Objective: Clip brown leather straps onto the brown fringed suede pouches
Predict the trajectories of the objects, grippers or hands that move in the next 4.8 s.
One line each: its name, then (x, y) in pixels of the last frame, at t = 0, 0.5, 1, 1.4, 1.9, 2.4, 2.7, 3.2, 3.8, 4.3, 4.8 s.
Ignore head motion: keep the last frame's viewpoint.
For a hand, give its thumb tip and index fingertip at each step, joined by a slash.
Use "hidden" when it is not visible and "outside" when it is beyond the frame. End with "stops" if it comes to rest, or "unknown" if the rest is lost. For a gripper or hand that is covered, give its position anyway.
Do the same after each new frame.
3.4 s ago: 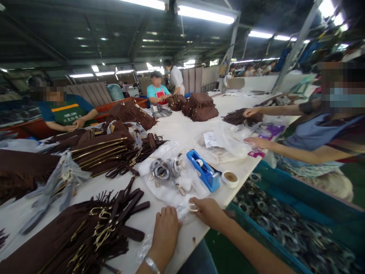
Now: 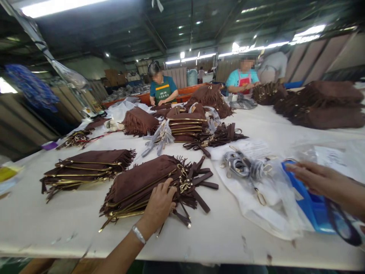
brown leather strap with gold clasp: hidden (211, 228) (207, 217) (209, 218) (207, 221) (211, 224) (210, 223) (207, 224) (201, 226) (201, 221) (212, 225)
left hand: (172, 202)/(176, 192) (167, 187)/(173, 181) (175, 193)/(178, 194) (189, 194)/(181, 186) (183, 190)/(181, 188) (184, 203)/(181, 189) (184, 196)/(182, 189) (179, 194)/(183, 185) (180, 191)/(184, 184) (182, 193)/(184, 185) (179, 189)/(184, 184)

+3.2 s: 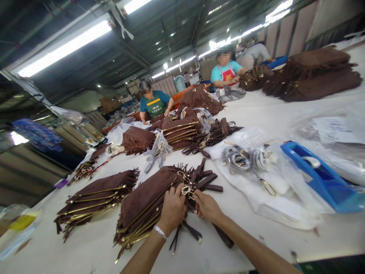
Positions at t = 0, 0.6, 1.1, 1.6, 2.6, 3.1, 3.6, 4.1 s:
brown leather strap with gold clasp: (220, 231) (213, 234) (213, 228) (224, 231) (210, 232) (208, 233) (208, 234) (203, 216)
left hand: (185, 205)/(187, 194) (185, 201)/(187, 193) (187, 203)/(188, 194) (184, 200)/(187, 193) (184, 197)/(188, 192) stops
right hand: (193, 196)/(194, 202) (191, 199)/(189, 194) (189, 193)/(189, 198) (196, 193)/(198, 200) (192, 195)/(188, 194) (194, 198)/(188, 194) (194, 198)/(188, 195) (194, 198)/(192, 201)

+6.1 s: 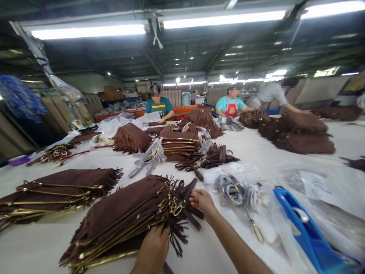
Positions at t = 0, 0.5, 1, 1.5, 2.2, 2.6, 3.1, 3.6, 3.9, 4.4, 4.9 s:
brown leather strap with gold clasp: hidden (195, 172) (203, 187) (203, 192) (218, 273) outside outside outside outside outside outside
right hand: (193, 191)/(193, 191) (198, 174)/(197, 173) (205, 184)/(205, 185) (189, 176)/(192, 176) (186, 221)/(186, 225) (180, 235)/(174, 229) (176, 236)/(174, 228) (179, 232)/(176, 235) (176, 228)/(172, 231) (175, 230)/(172, 230) (174, 230)/(172, 228)

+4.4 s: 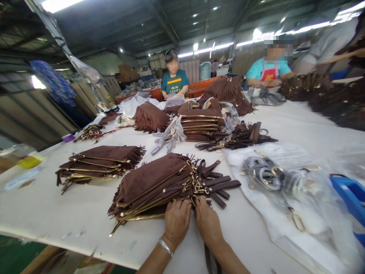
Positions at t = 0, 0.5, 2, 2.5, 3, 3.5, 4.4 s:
brown leather strap with gold clasp: (210, 256) (207, 255) (220, 217) (218, 202) (221, 190) hidden hidden
left hand: (188, 205)/(191, 205) (189, 205)/(191, 204) (183, 224)/(189, 217) (185, 210)/(186, 203) (179, 207)/(187, 204) (180, 210)/(188, 205) (185, 209)/(189, 209)
right hand: (198, 204)/(196, 204) (197, 204)/(195, 202) (198, 188)/(197, 188) (202, 178)/(201, 177) (205, 199)/(203, 196) (193, 209)/(188, 205) (224, 166)/(219, 166)

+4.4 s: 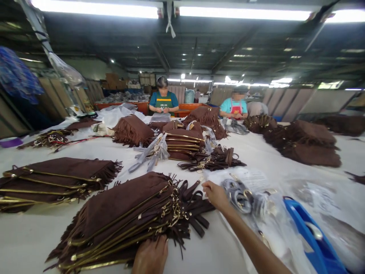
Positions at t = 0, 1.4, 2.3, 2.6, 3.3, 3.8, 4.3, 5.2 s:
brown leather strap with gold clasp: (193, 188) outside outside (199, 271) (187, 269) (188, 271) (186, 268) (192, 246)
left hand: (162, 243)/(167, 242) (165, 247)/(165, 246) (164, 248)/(166, 244) (163, 248)/(166, 248) (161, 246)/(164, 250) (162, 245)/(165, 248) (161, 246)/(165, 248) (166, 246)/(165, 236)
right hand: (205, 189)/(200, 188) (200, 256)/(199, 250) (174, 247)/(174, 243) (176, 239)/(175, 234) (175, 238)/(172, 229) (175, 239)/(171, 226) (175, 237)/(170, 226) (177, 236)/(174, 240)

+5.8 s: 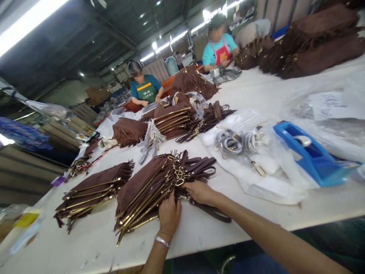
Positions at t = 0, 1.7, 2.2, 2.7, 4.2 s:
stack of brown fringed suede pouches: (146, 191) (154, 192) (139, 197) (139, 206) (105, 237)
left hand: (176, 200)/(174, 189) (181, 202)/(182, 198) (114, 214)/(115, 203) (107, 224)/(105, 214) (69, 245)/(72, 237)
right hand: (188, 190)/(181, 189) (176, 196)/(161, 192) unknown

